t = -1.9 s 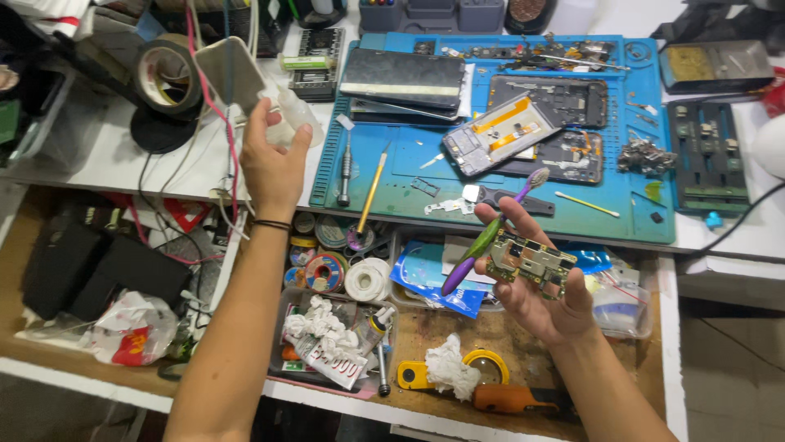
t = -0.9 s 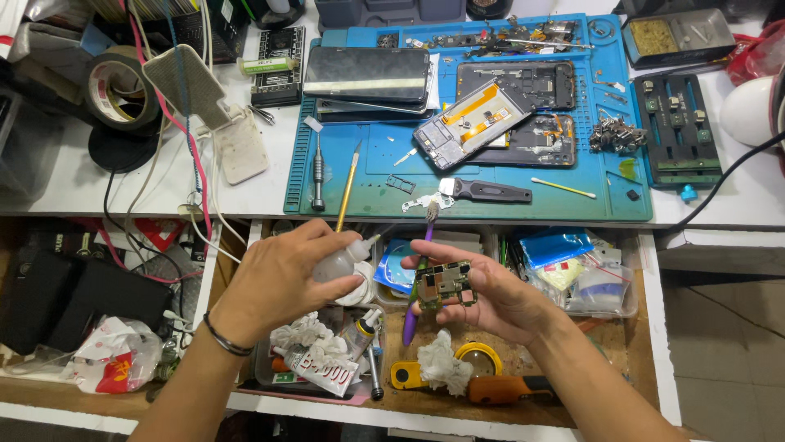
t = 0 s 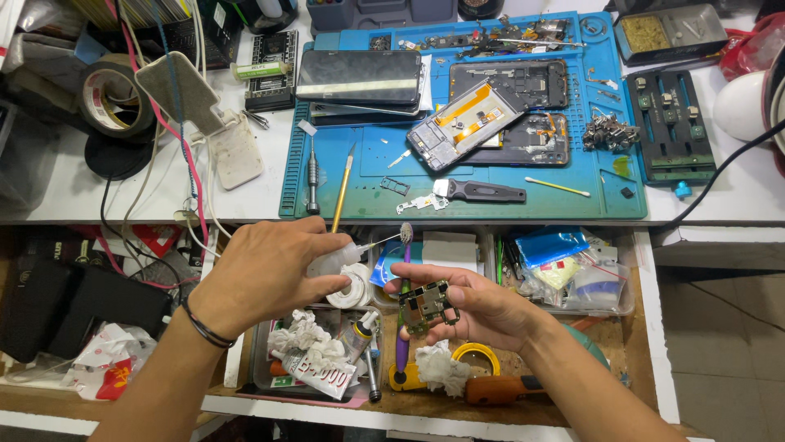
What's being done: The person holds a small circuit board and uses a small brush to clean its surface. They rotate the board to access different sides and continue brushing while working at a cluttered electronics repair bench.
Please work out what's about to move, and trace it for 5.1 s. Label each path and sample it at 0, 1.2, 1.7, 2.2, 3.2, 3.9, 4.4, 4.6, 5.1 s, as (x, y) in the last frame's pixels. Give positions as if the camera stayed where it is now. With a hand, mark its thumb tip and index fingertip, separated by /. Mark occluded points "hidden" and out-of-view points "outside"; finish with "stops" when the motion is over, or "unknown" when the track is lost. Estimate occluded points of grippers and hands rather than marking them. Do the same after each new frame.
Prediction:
small phone circuit board: (428, 307) (477, 276) (487, 275) (494, 277) (504, 250) (504, 255) (507, 259) (506, 261) (494, 259)
purple and green toothbrush: (404, 301) (431, 264) (440, 261) (447, 252) (433, 300) (416, 300) (408, 293) (406, 294) (429, 304)
translucent plastic squeeze bottle: (329, 262) (255, 136) (263, 131) stops
left hand: (342, 279)/(337, 256) (270, 131)/(240, 117) (263, 127)/(204, 104) (433, 263)/(450, 233) (418, 332)/(425, 292) (404, 330)/(406, 293) (390, 324)/(399, 287) (388, 322)/(395, 285) (410, 334)/(422, 298)
right hand: (456, 290)/(401, 271) (526, 266)/(429, 235) (540, 267)/(435, 229) (546, 273)/(450, 221) (543, 267)/(484, 208) (544, 267)/(478, 212) (550, 271)/(480, 217) (550, 271)/(478, 219) (537, 273)/(473, 219)

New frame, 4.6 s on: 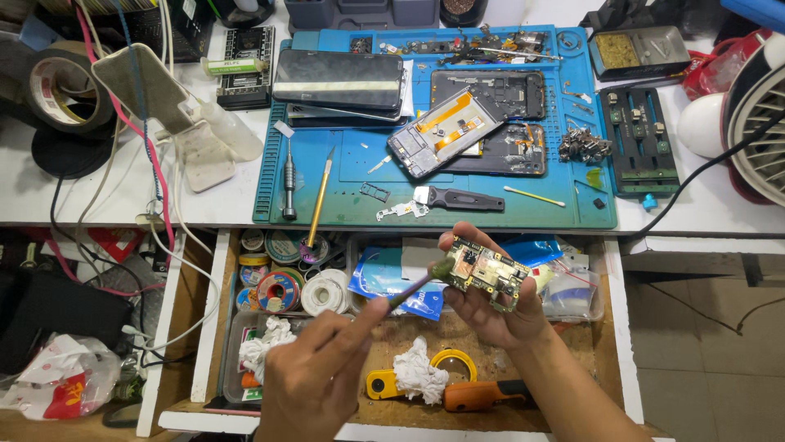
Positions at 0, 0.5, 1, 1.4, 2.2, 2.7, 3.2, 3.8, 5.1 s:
purple and green toothbrush: (386, 308) (410, 319) (412, 321) (413, 321) (391, 318) (375, 300) (386, 308) (416, 312) (407, 316)
left hand: (367, 337)/(375, 301) (390, 350)/(402, 314) (393, 348)/(405, 315) (394, 349)/(406, 316) (372, 344)/(384, 312) (354, 332)/(362, 294) (365, 340)/(374, 300) (401, 340)/(406, 304) (392, 345)/(400, 310)
right hand: (529, 285)/(458, 230) (517, 287)/(453, 230) (514, 286)/(456, 225) (514, 283)/(456, 225) (525, 288)/(462, 229) (527, 292)/(463, 232) (530, 297)/(463, 236) (521, 282)/(467, 213) (514, 283)/(472, 218)

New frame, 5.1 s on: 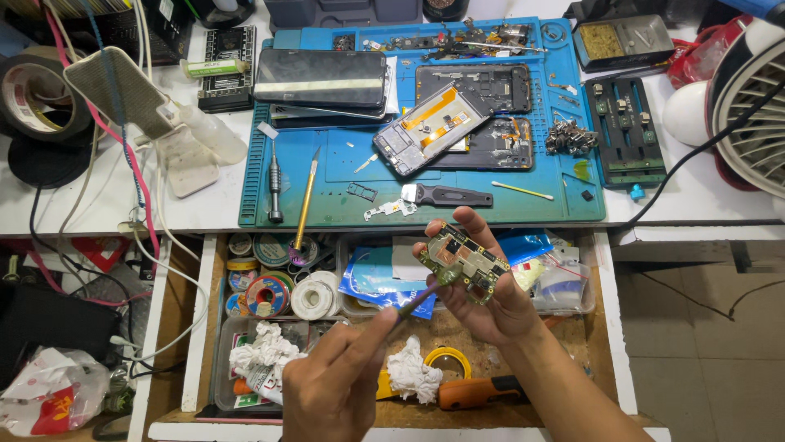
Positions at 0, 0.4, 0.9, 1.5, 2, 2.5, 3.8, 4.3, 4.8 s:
purple and green toothbrush: (395, 318) (401, 321) (370, 308) (378, 306) (398, 333) (399, 334) (402, 334) (391, 347) (402, 344)
left hand: (381, 348)/(387, 312) (385, 348)/(391, 317) (355, 337)/(359, 301) (363, 338)/(370, 299) (380, 358)/(391, 327) (383, 362)/(392, 328) (386, 357)/(395, 327) (373, 366)/(383, 340) (385, 368)/(392, 340)

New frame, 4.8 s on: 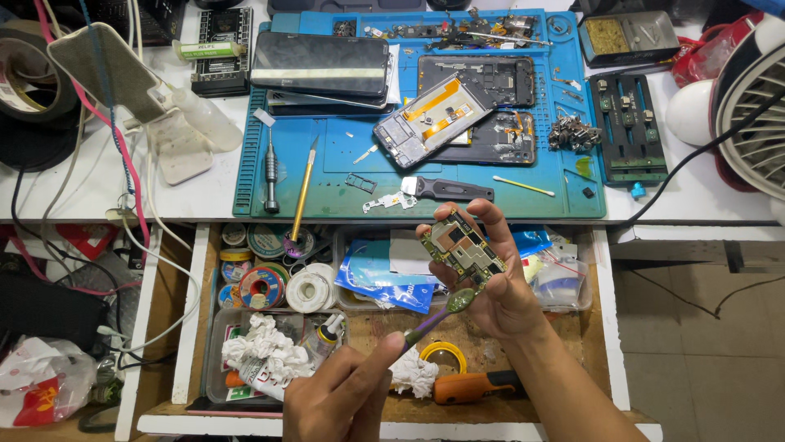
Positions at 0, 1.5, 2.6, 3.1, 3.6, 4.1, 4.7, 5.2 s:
small phone circuit board: (462, 250) (464, 254) (458, 252) (456, 253) (462, 260) (435, 283) (429, 310) (433, 346)
purple and green toothbrush: (404, 341) (396, 337) (401, 340) (399, 344) (361, 341) (312, 296) (343, 327) (364, 245)
left hand: (385, 364)/(395, 337) (380, 362)/(387, 333) (385, 369)/(393, 336) (379, 367)/(388, 342) (346, 373)/(352, 332) (366, 299)/(338, 306) (403, 359)/(379, 312) (406, 289)/(356, 282)
right hand: (494, 280)/(472, 209) (501, 275)/(469, 208) (487, 282)/(469, 209) (480, 286)/(470, 211) (504, 278)/(468, 213) (480, 282)/(421, 228) (456, 274)/(375, 259) (438, 299)/(385, 335)

